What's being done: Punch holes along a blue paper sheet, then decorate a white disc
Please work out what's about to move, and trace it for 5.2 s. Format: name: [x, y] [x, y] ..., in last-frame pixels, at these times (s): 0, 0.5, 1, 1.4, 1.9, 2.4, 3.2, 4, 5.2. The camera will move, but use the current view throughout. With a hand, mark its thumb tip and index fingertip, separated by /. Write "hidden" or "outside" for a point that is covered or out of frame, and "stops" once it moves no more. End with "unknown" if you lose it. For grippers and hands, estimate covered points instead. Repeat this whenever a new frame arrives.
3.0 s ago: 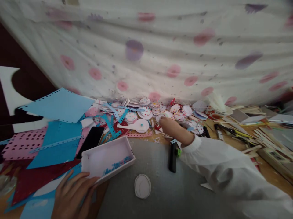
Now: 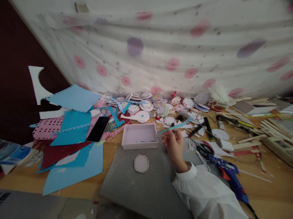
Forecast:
shallow pale pink box: [140, 136] [140, 136] [140, 136] [142, 137] [142, 138] [142, 137] [141, 128] stops
teal tweezers: [168, 129] [171, 131] [168, 131] [161, 138] [156, 142] [166, 136] [165, 136] [162, 139] [160, 139]
right hand: [168, 129]/[172, 132] [167, 130]/[170, 131] [166, 130]/[166, 131] [156, 137]/[155, 137] [153, 140]/[152, 141] [160, 135]/[160, 135] [164, 133]/[165, 137] [161, 137]/[162, 139] [158, 138]/[159, 140]

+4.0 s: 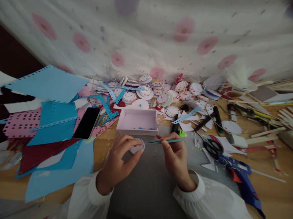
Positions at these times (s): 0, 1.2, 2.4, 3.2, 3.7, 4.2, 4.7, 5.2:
teal tweezers: [165, 141] [162, 141] [130, 187] [115, 175] [127, 170] [129, 166] stops
blue hot glue gun: [239, 171] [239, 171] [235, 171] [197, 148] [178, 136] [169, 141] stops
left hand: [138, 149]/[141, 146] [139, 146]/[141, 149] [133, 169]/[136, 175] [118, 159]/[119, 167] [135, 150]/[134, 160] stops
right hand: [163, 140]/[164, 141] [159, 140]/[160, 142] [217, 171]/[229, 166] unknown

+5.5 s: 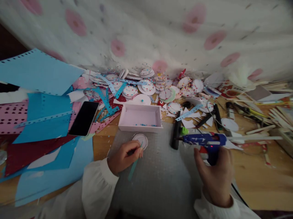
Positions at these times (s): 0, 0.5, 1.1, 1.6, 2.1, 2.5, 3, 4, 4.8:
teal tweezers: [134, 166] [146, 180] [164, 186] [169, 165] [163, 160] [161, 159] [156, 165] [157, 166] [177, 127]
blue hot glue gun: [208, 142] [210, 150] stops
left hand: [141, 148]/[139, 159] [147, 155]/[147, 168] [152, 157]/[145, 172] [138, 153]/[148, 140] [141, 153]/[142, 140] [141, 153]/[142, 140] [141, 153]/[142, 140] [141, 153]/[141, 140] [139, 155]/[140, 132]
right hand: [194, 148]/[206, 149] [181, 172]/[188, 173] [159, 172]/[155, 180] [160, 158]/[163, 161] [154, 154]/[156, 157] [152, 155]/[154, 157] [151, 161]/[152, 164] [152, 161]/[151, 163] [166, 128]/[167, 125]

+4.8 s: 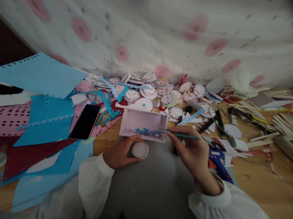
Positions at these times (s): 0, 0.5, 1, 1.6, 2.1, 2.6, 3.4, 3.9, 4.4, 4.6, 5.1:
teal tweezers: [180, 134] [159, 130] [173, 134] [173, 134] [171, 149] [165, 150] [163, 148] [150, 163] [139, 158] [136, 157] [137, 161]
left hand: [140, 161]/[142, 137] [140, 162]/[142, 137] [140, 164]/[143, 132] [139, 158]/[144, 134] [137, 143]/[141, 141] [139, 145]/[140, 147] [139, 147]/[142, 147] [139, 148]/[142, 155] [137, 145]/[140, 149] [139, 147]/[138, 154] [142, 150]/[140, 158]
right hand: [170, 134]/[170, 132] [153, 129]/[149, 130] [165, 131]/[165, 132] [164, 131]/[164, 132] [160, 145]/[161, 146] [154, 147]/[155, 148] [155, 147]/[156, 148] [150, 159]/[143, 162] [146, 159]/[137, 158] [188, 158]/[188, 152] [209, 161]/[223, 160]

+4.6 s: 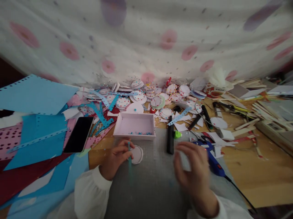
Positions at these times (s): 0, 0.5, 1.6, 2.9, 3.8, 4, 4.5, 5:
teal tweezers: [130, 161] [131, 166] [131, 171] [130, 171] [154, 190] [168, 175] [162, 162] [157, 163]
blue hot glue gun: [208, 152] [204, 148] [162, 141] [190, 134] [193, 139] stops
left hand: [132, 152]/[132, 159] [134, 154]/[133, 162] [134, 158]/[133, 165] [133, 159]/[133, 166] [148, 161]/[148, 171] [143, 155]/[142, 163] [141, 164]/[144, 147] [140, 163]/[142, 148]
right hand: [176, 154]/[175, 149] [199, 155]/[212, 152] [160, 148]/[166, 140] [182, 141]/[194, 135] [148, 178]/[145, 185] [159, 164]/[162, 177] [154, 159]/[158, 161] [151, 159]/[153, 162]

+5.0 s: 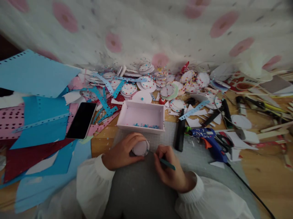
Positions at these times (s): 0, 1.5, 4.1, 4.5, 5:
teal tweezers: [164, 161] [186, 154] [189, 150] [179, 154] [178, 152]
left hand: [144, 158]/[147, 142] [144, 159]/[142, 128] unknown
right hand: [157, 156]/[159, 160] [174, 148]/[177, 148] [174, 144]/[175, 147] [164, 150]/[165, 152] [164, 150]/[166, 152]

